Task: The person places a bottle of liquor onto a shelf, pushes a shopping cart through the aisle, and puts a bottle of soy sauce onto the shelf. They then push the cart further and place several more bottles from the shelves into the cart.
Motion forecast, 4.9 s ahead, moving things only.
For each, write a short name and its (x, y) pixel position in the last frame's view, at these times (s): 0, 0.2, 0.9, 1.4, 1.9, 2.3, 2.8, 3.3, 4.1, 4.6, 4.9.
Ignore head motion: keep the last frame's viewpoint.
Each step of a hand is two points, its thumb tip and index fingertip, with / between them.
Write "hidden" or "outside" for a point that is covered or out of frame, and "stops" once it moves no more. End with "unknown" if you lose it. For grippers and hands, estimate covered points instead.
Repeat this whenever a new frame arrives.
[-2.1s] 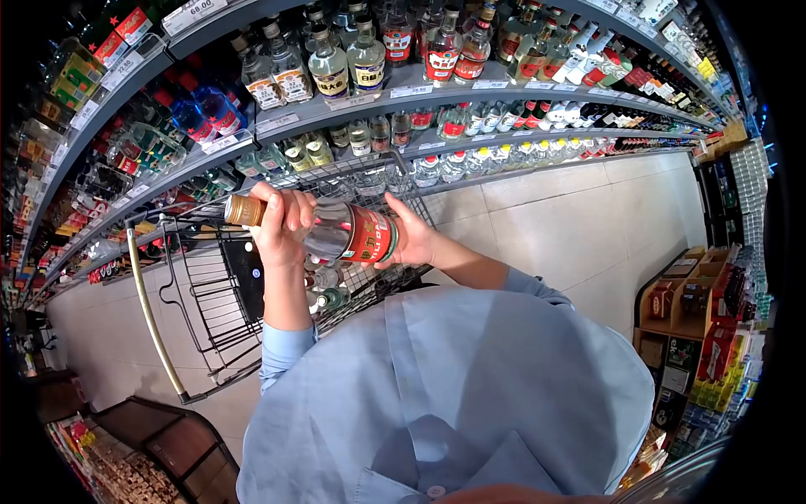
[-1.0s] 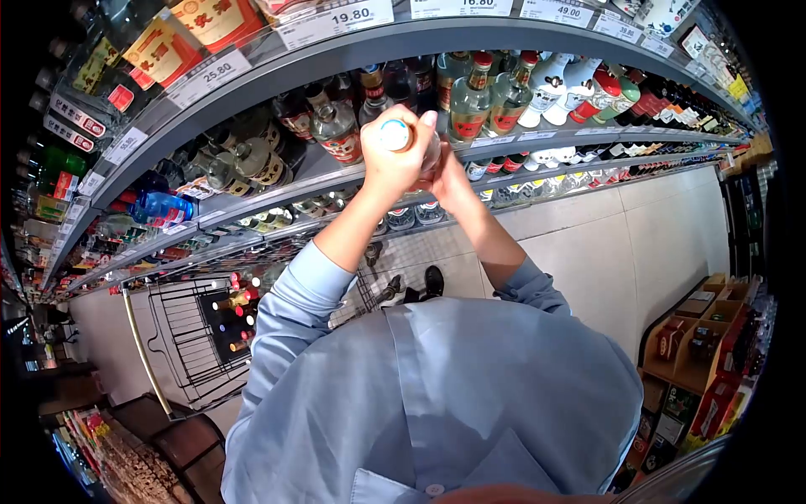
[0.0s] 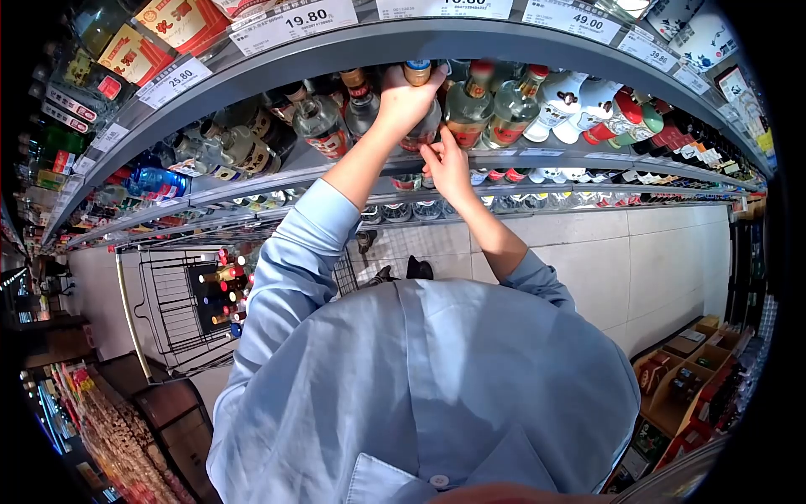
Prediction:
clear liquor bottle with red label and gold cap: (419, 116) (418, 116) (417, 116) (417, 118) (414, 114) (412, 114) (410, 112) (410, 112) (403, 116) stops
wire shopping cart with yellow handle: (229, 296) (229, 296) (229, 296) (229, 296) (229, 296) (229, 296) (229, 296) (229, 296) (252, 292) stops
left hand: (444, 70)/(432, 86) (442, 62)/(432, 71) (442, 63)/(431, 71) (444, 80)/(428, 74) (370, 81)/(357, 66) (364, 81)/(356, 65) (362, 82)/(356, 68) (361, 84)/(360, 58) (335, 306)/(318, 304) (330, 321)/(308, 312) unknown
right hand: (421, 148)/(438, 124) (420, 147)/(437, 124) (423, 144)/(437, 122) (422, 146)/(438, 123) (421, 145)/(438, 125) (420, 144)/(437, 124) (418, 143)/(435, 121) (419, 145)/(435, 122) (344, 275)/(310, 265) (318, 257)/(309, 263) (316, 267)/(307, 270)

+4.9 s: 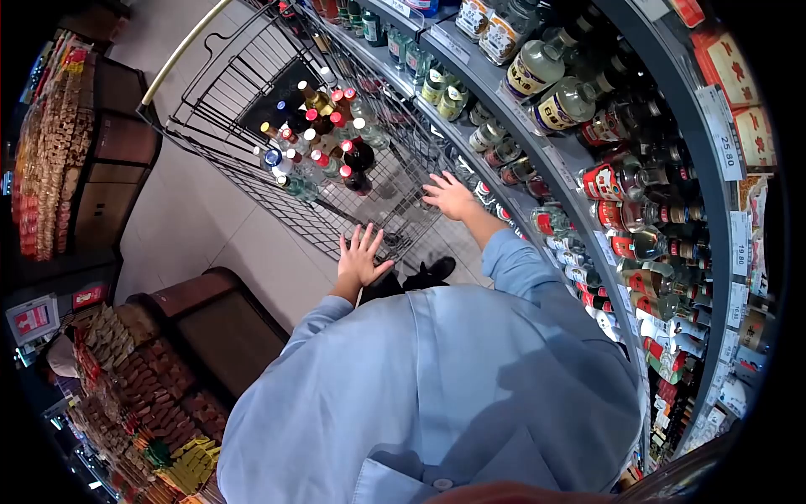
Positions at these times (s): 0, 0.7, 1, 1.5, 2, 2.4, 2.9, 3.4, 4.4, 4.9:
wire shopping cart with yellow handle: (317, 145) (261, 127) (242, 124) (228, 105) (207, 74) (197, 65) (189, 51) (184, 38) (181, 17) (183, 13)
right hand: (438, 206)/(425, 198) (380, 200)/(385, 193) (350, 185)/(354, 183) (311, 142)/(316, 141) (260, 98)/(268, 95) (240, 79)/(250, 76) (224, 52)/(228, 54) (214, 31)/(218, 32) (198, 3)/(202, 4) outside

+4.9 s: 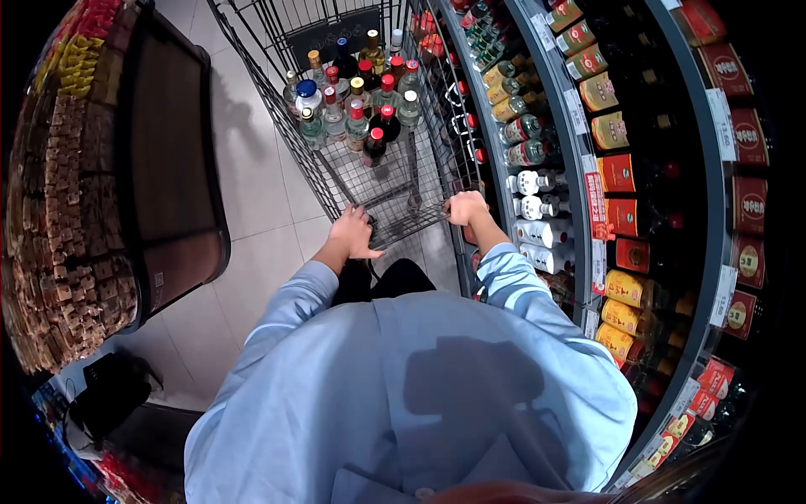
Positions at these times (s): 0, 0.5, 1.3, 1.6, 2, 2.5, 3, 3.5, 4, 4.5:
wire shopping cart with yellow handle: (359, 107) (348, 55) outside stops
dark bottle with red label and red cap: (374, 146) (374, 146) (352, 98) (351, 99) (352, 83) (400, 16) (434, 12) (454, 32) outside outside
left hand: (382, 255)/(362, 227) (368, 183)/(358, 151) (321, 40)/(329, 46) (305, 44)/(315, 50) (295, 22)/(308, 34) outside outside outside outside outside
right hand: (448, 217)/(450, 211) (436, 153)/(440, 150) (340, 48)/(343, 35) (322, 46)/(331, 42) (318, 20)/(323, 24) outside outside outside unknown

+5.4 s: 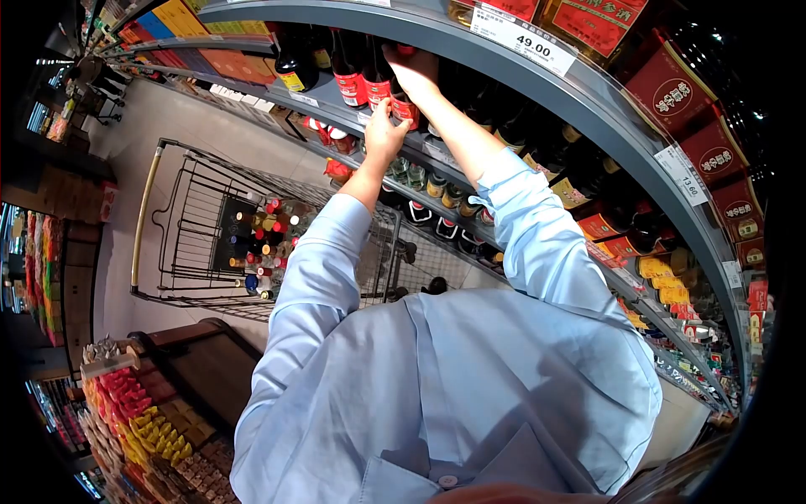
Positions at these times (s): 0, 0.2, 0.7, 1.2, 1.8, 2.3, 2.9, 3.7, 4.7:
wire shopping cart with yellow handle: (271, 242) (271, 242) (271, 242) (271, 242) (269, 248) (275, 254) (285, 267) (278, 261) (251, 235)
left hand: (411, 121)/(389, 97) (411, 120)/(390, 101) (413, 117)/(393, 97) (314, 244)/(311, 246) (262, 308)/(259, 312) (266, 319)/(263, 320) (290, 338)/(286, 336) (272, 326)/(269, 322) (244, 295)/(242, 295)
right hand: (382, 46)/(400, 38) (389, 41)/(396, 39) (394, 36)/(403, 36) (373, 222)/(354, 207) (373, 314)/(380, 305) (373, 328)/(379, 319) (403, 343)/(419, 334) (389, 336)/(401, 323) (356, 289)/(360, 284)

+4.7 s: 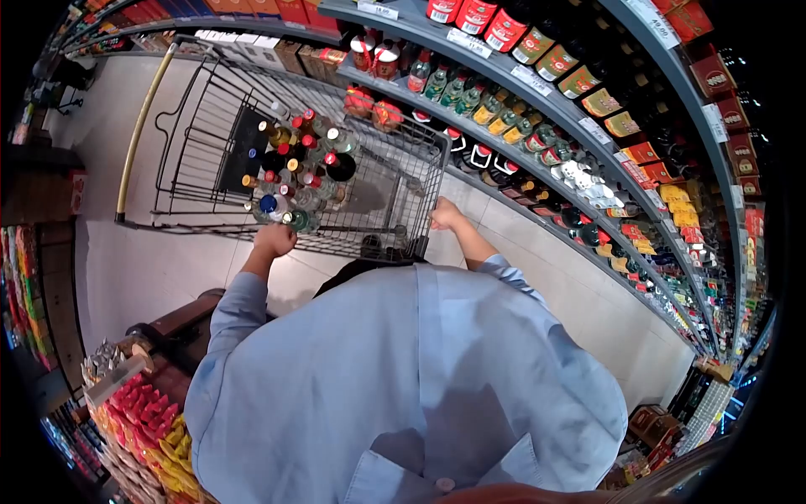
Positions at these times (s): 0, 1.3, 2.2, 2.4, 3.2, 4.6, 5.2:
wire shopping cart with yellow handle: (296, 164) (271, 121) stops
wide dark bottle with yellow label and red cap: (340, 165) (328, 146) (356, 154) (352, 152) (362, 108) outside outside
left hand: (295, 235)/(288, 238) (316, 128)/(331, 119) (312, 149)/(321, 143) (313, 146)/(322, 141) (337, 91)/(361, 104) outside outside
right hand: (429, 213)/(431, 209) (320, 153)/(323, 146) (352, 161)/(353, 151) (346, 158)/(346, 148) (371, 34)/(377, 48) outside outside

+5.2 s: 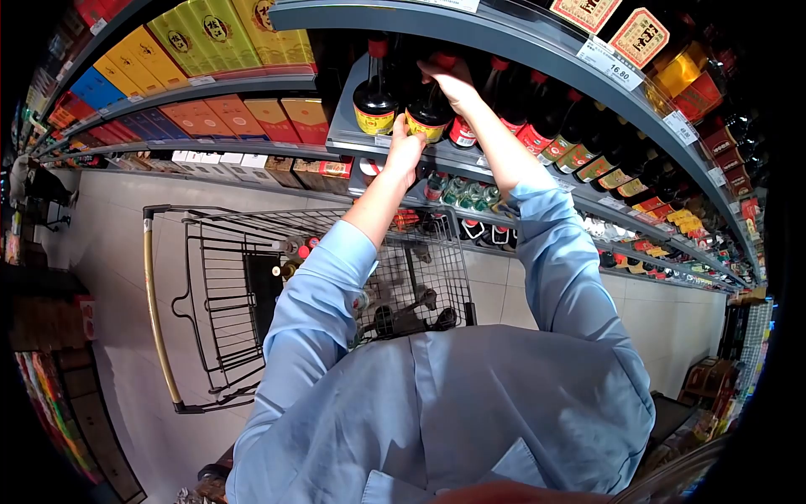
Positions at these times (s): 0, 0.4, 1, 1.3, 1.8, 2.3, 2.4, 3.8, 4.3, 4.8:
wire shopping cart with yellow handle: (315, 296) (315, 296) (315, 296) (315, 296) (315, 296) (324, 294) (325, 298) (349, 331) (373, 342) (374, 356)
left hand: (427, 134)/(407, 113) (433, 135)/(411, 108) (388, 110)/(359, 82) (392, 110)/(361, 83) (399, 112)/(361, 83) (350, 343)/(342, 331) (348, 359)/(339, 356) (345, 389)/(332, 392) (371, 396)/(355, 398) (373, 416)/(354, 412)
right hand: (418, 65)/(426, 69) (427, 42)/(437, 43) (427, 60)/(448, 43) (430, 66)/(445, 50) (434, 81)/(458, 58) (464, 307)/(465, 306) (464, 311)/(466, 308) (457, 383)/(466, 363) (489, 390)/(488, 368) (495, 402)/(495, 390)

